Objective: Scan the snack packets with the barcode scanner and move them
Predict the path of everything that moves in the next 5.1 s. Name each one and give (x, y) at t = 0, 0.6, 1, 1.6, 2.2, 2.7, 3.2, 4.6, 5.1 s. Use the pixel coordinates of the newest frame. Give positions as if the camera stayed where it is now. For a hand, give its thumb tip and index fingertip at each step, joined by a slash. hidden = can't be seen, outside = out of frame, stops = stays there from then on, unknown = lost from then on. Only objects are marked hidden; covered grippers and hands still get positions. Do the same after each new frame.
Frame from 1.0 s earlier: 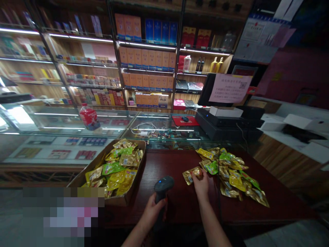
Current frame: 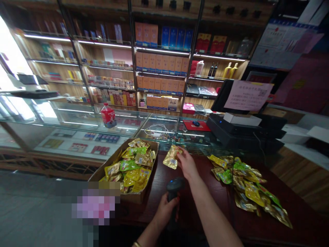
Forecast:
gold snack packet: (217, 173) (218, 171) (199, 173) (197, 172) (186, 161) hidden hidden hidden hidden
green snack packet: (226, 176) (226, 176) (226, 176) (226, 176) (226, 176) (226, 176) (207, 176) (194, 172) (190, 172)
right hand: (178, 152)/(178, 147) (205, 170)/(212, 167) (200, 179)/(200, 173) (202, 173)/(200, 168) (188, 162)/(188, 157) (188, 159)/(191, 152) (204, 179)/(203, 175) (195, 171)/(195, 168) (192, 171)/(192, 167)

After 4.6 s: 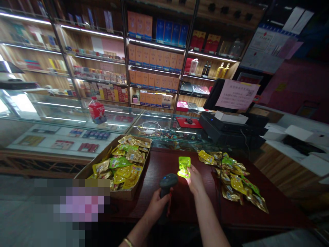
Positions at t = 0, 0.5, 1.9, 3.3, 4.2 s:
yellow snack packet: (206, 157) (206, 157) (184, 176) (184, 174) (192, 170)
right hand: (186, 166)/(186, 163) (183, 167)/(183, 163) (185, 177)/(188, 171) (187, 176)/(191, 170) (192, 173)/(194, 170)

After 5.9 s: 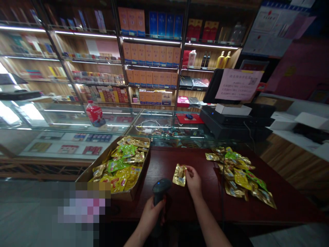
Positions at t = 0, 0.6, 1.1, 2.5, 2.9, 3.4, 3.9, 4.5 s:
gold snack packet: (212, 156) (212, 156) (212, 156) (185, 171) (186, 171) (184, 173) (159, 160) hidden
right hand: (186, 171)/(184, 167) (186, 171)/(184, 168) (185, 171)/(183, 168) (187, 170)/(186, 165) (188, 170)/(191, 166) (186, 171)/(187, 168) (162, 154)/(163, 153) (208, 165)/(212, 160)

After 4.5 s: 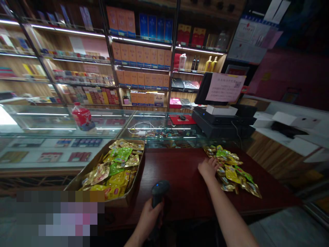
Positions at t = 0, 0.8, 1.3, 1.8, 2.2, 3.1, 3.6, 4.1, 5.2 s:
gold snack packet: (216, 165) (175, 175) (179, 176) (179, 178) (169, 169) hidden hidden hidden hidden
gold snack packet: hidden hidden hidden hidden hidden (197, 157) (179, 172) (177, 170) hidden
left hand: (165, 201)/(162, 203) (164, 201)/(161, 203) (164, 204)/(161, 205) (163, 208)/(160, 208) (162, 201)/(160, 202) (162, 200)/(158, 203) (164, 203)/(161, 203) (163, 206)/(161, 207) (162, 202)/(159, 204)
right hand: (202, 163)/(205, 158) (179, 176)/(180, 170) (183, 174)/(183, 166) (183, 173)/(182, 168) (173, 163)/(174, 158) (195, 161)/(196, 158) (178, 169)/(178, 165) (178, 166)/(178, 167) (198, 153)/(206, 150)

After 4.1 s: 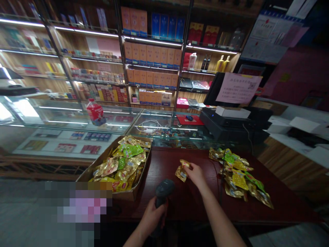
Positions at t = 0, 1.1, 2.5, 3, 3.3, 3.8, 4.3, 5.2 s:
gold snack packet: hidden (216, 155) (186, 172) (185, 171) (179, 168) (142, 150) hidden hidden
gold snack packet: hidden hidden (183, 161) (183, 161) (183, 161) (183, 161) (182, 163) (157, 161)
right hand: (184, 166)/(184, 167) (205, 154)/(213, 153) (185, 166)/(183, 161) (187, 169)/(187, 159) (182, 163)/(183, 155) (144, 150)/(143, 144) (182, 162)/(186, 157) (161, 157)/(163, 153)

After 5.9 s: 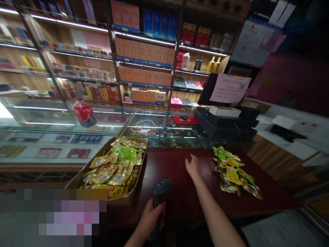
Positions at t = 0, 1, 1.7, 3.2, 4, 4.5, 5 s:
gold snack packet: hidden hidden hidden hidden (225, 177) (223, 171) (176, 176)
right hand: (187, 159)/(190, 154) (186, 180)/(188, 168) (185, 181)/(186, 169) (193, 167)/(196, 162) (223, 181)/(224, 176) (221, 172)/(219, 169) (179, 174)/(184, 162)

